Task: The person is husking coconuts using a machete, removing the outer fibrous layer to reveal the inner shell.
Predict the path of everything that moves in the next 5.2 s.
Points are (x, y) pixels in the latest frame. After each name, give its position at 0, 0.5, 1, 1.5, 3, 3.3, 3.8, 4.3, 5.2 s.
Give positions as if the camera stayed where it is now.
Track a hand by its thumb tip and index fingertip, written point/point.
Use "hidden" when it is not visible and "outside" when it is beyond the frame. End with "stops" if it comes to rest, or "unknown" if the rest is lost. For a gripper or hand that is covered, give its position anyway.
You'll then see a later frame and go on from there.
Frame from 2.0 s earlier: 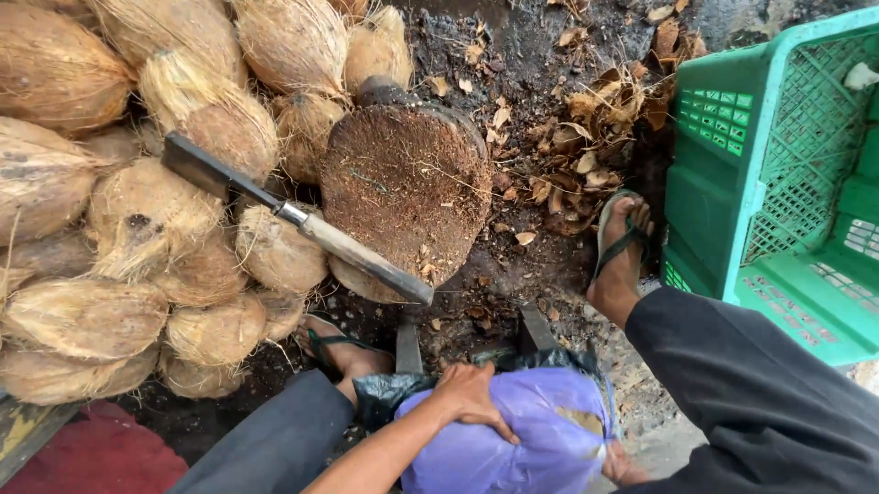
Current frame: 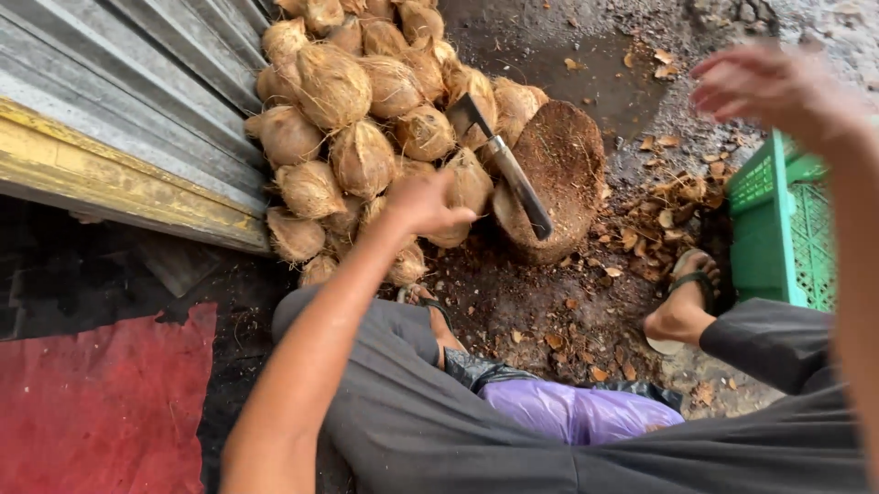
machete with wooden handle: (500, 154) (504, 147) (505, 165) (507, 184) (596, 242) (592, 240) (607, 247) (573, 224) (672, 207)
brown fibrous coconut: (426, 133) (426, 133) (426, 133) (424, 127) (432, 132) (497, 135) (554, 209) (536, 200) (533, 195)
left hand: (478, 219)/(453, 187) (391, 170)/(373, 159) (448, 163)/(430, 120) (447, 133)/(419, 109) (455, 158)/(407, 122) (507, 165)/(482, 120) (538, 222)/(552, 165) (530, 170)/(508, 192) (523, 161)/(505, 195)
right hand: (723, 104)/(698, 86) (532, 211)/(538, 191) (475, 187)/(487, 180) (513, 206)/(509, 208) (582, 262)/(592, 264) (568, 250)/(587, 236) (596, 237)/(599, 237) (566, 220)/(572, 219) (659, 196)/(644, 223)

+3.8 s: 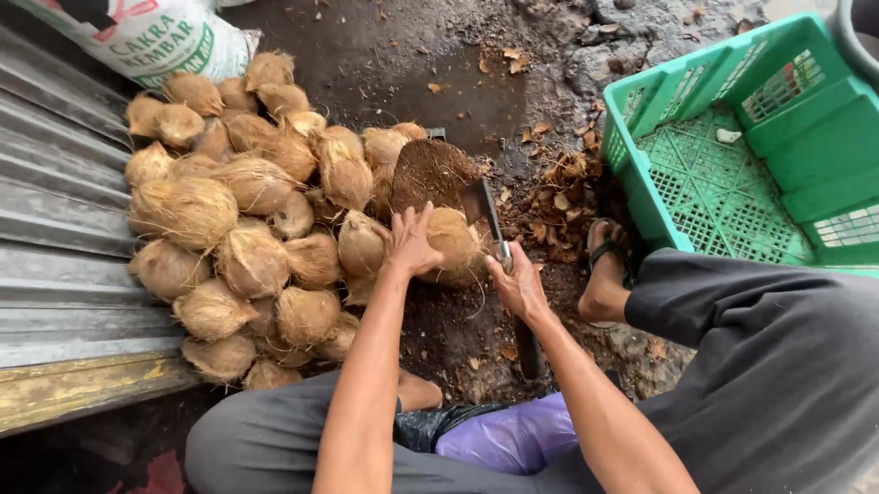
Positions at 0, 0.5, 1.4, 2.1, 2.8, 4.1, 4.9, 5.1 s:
machete with wooden handle: (504, 261) (473, 249) (521, 208) (507, 241) (504, 251) (514, 206) (501, 251) (501, 251)
brown fibrous coconut: (445, 244) (430, 240) (425, 234) (430, 227) (418, 229) (436, 224) (436, 216) (430, 213)
left hand: (435, 261)/(429, 204) (407, 219)/(402, 241) (399, 212)/(403, 243) (422, 205)/(406, 232) (393, 210)/(391, 239) (431, 210)/(419, 218) (450, 216)/(419, 208) (430, 190)/(410, 190)
right hand: (488, 257)/(494, 255) (452, 255)/(458, 251) (508, 214)/(506, 242) (489, 245)/(494, 263) (486, 253)/(491, 273) (498, 212)/(501, 237) (479, 260)/(494, 279) (483, 260)/(498, 276)

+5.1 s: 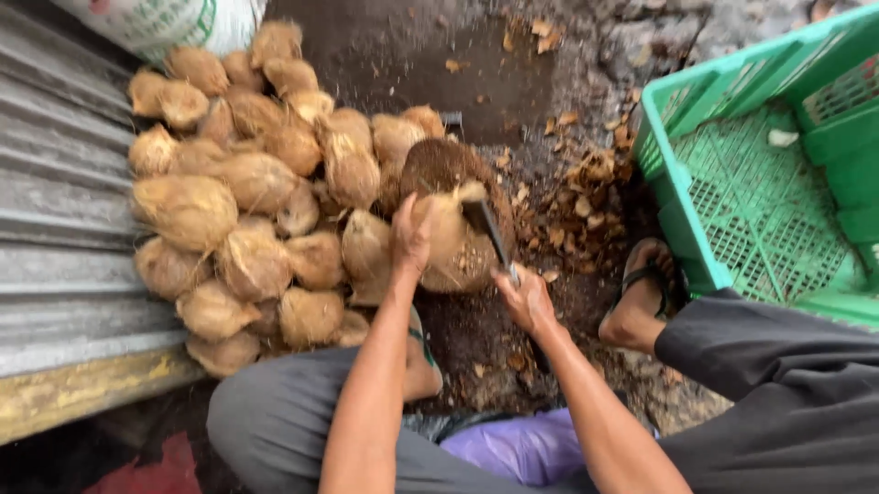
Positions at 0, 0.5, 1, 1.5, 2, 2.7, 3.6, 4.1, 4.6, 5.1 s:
machete with wooden handle: (512, 274) (516, 263) (519, 268) (532, 248) (504, 273) (531, 265) (547, 316) stops
brown fibrous coconut: (437, 229) (447, 234) (457, 234) (455, 237) (431, 239) (432, 254) (429, 267) (435, 254) (423, 267) (443, 266)
tuft of coconut husk fibers: hidden hidden hidden hidden hidden (460, 224) (464, 278) (460, 293) (604, 193) (462, 243)
left hand: (439, 203)/(418, 195) (437, 207)/(434, 210) (450, 204)/(447, 214) (448, 207)/(441, 214) (414, 210)/(399, 219) (413, 220)/(406, 227) (445, 255)/(389, 227) (457, 237)/(419, 220) (447, 272)/(413, 229) (465, 297)/(443, 245)
right hand: (493, 276)/(509, 293) (496, 267)/(503, 284) (500, 267)/(507, 290) (509, 243)/(518, 273) (483, 278)/(499, 295) (513, 261)/(523, 271) (451, 290)/(463, 289) (460, 297)/(470, 301) (602, 214)/(595, 218) (457, 254)/(462, 242)

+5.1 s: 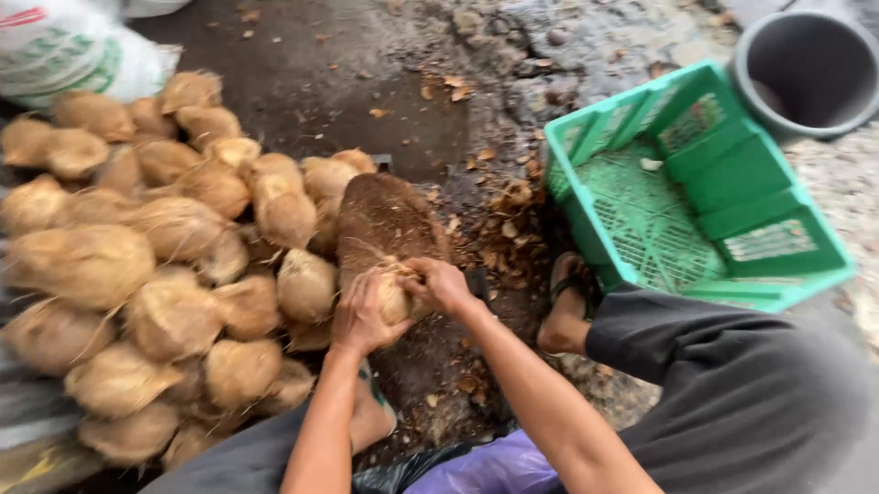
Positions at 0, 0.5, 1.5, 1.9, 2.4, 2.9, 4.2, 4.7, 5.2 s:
machete with wooden handle: (479, 288) (479, 288) (479, 288) (485, 325) (495, 327) (499, 315) (456, 275) (457, 292) (459, 273)
brown fibrous coconut: (386, 296) (391, 303) (366, 297) (364, 295) (373, 305) (365, 283) (378, 271) (390, 267) (385, 261)
tuft of coconut husk fibers: (402, 273) (407, 277) outside hidden hidden hidden hidden hidden hidden
left hand: (411, 325)/(384, 276) (427, 328)/(398, 275) (377, 287)/(342, 269) (381, 288)/(323, 266) (396, 297)/(332, 287) (381, 281)/(342, 248) (364, 251)/(363, 249) (379, 242)/(378, 252) (369, 234)/(373, 250)
right hand: (400, 282)/(402, 271) (417, 294)/(420, 291) outside (465, 316)/(478, 307) (488, 332)/(503, 320) (487, 317)/(492, 309) (441, 277)/(448, 290) (441, 290)/(453, 305) (442, 269)/(441, 280)

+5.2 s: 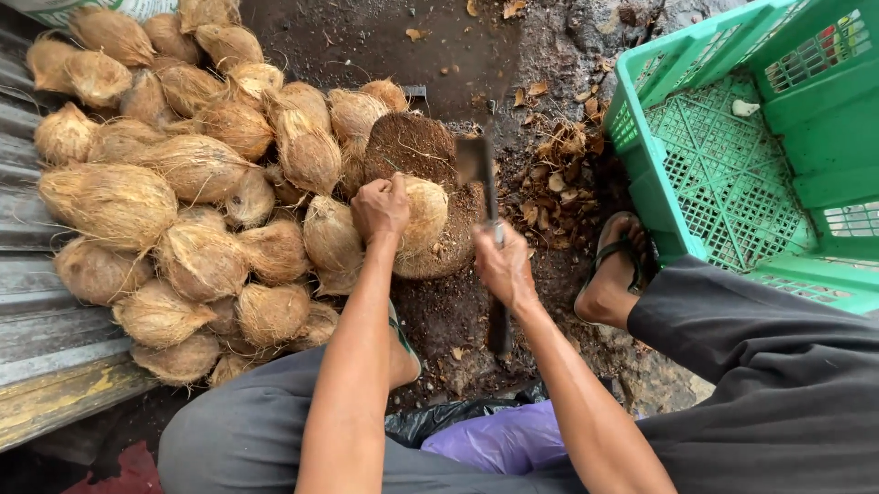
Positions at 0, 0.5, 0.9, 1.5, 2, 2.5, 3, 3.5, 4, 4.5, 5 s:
machete with wooden handle: (496, 236) (529, 202) (511, 206) (480, 241) (479, 251) (477, 260) (468, 284) (513, 261) (491, 260) (522, 246) (490, 259)
brown fibrous coconut: (415, 213) (418, 214) (418, 210) (416, 215) (419, 217) (401, 230) (378, 245) (410, 243) (413, 233) stops
left hand: (399, 183)/(403, 199) (401, 183)/(402, 196) (400, 180)/(402, 194) (405, 181)/(402, 192) (407, 187)/(404, 195) (383, 198)/(376, 207) (361, 217)/(354, 229) (410, 204)/(396, 214) (403, 199)/(399, 208) (406, 199)/(397, 208) (410, 199)/(400, 210)
right hand: (477, 230)/(475, 241) (496, 201)/(490, 235) (482, 205)/(479, 229) (478, 228)/(485, 245) (461, 262)/(466, 267) (461, 266)/(469, 279) (449, 294)/(469, 306) (491, 248)/(499, 271) (467, 253)/(476, 278) (491, 235)/(487, 268) (470, 254)/(473, 285)

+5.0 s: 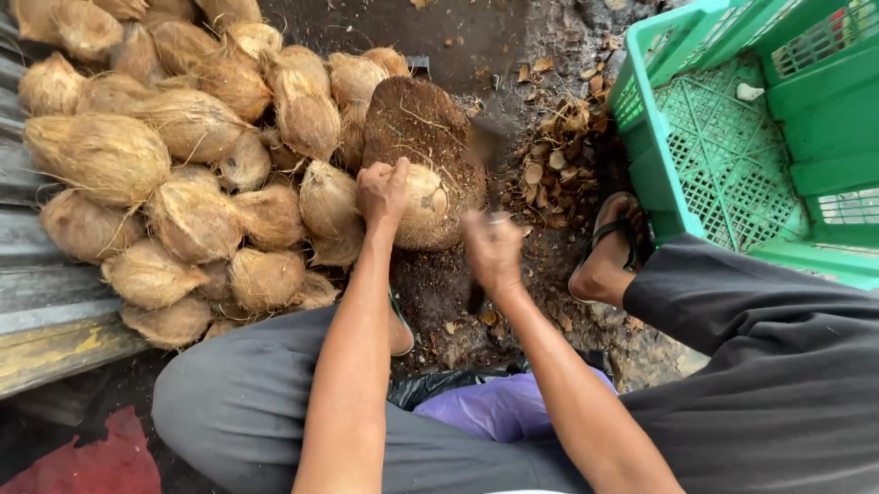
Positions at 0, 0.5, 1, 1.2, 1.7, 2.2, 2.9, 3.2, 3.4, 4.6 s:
machete with wooden handle: (492, 217) (486, 226) (498, 218) (483, 235) (475, 237) (490, 231) (522, 195) (514, 196) (481, 215) (487, 212)
brown fibrous coconut: (416, 203) (417, 203) (421, 211) (420, 208) (411, 201) (426, 192) (425, 187) stops
left hand: (411, 162)/(399, 175) (415, 163)/(403, 174) (415, 163)/(404, 176) (414, 164)/(403, 176) (391, 168)/(387, 179) (420, 151)/(406, 165) (412, 147)/(404, 164) (417, 146)/(407, 161) stops
right hand: (471, 215)/(473, 247) (465, 227)/(466, 240) (472, 206)/(480, 239) (469, 228)/(474, 252) (459, 243)/(468, 258) (470, 226)/(477, 247) (490, 189)/(488, 224) (482, 188)/(484, 219) (467, 208)/(474, 231) (475, 201)/(481, 226)

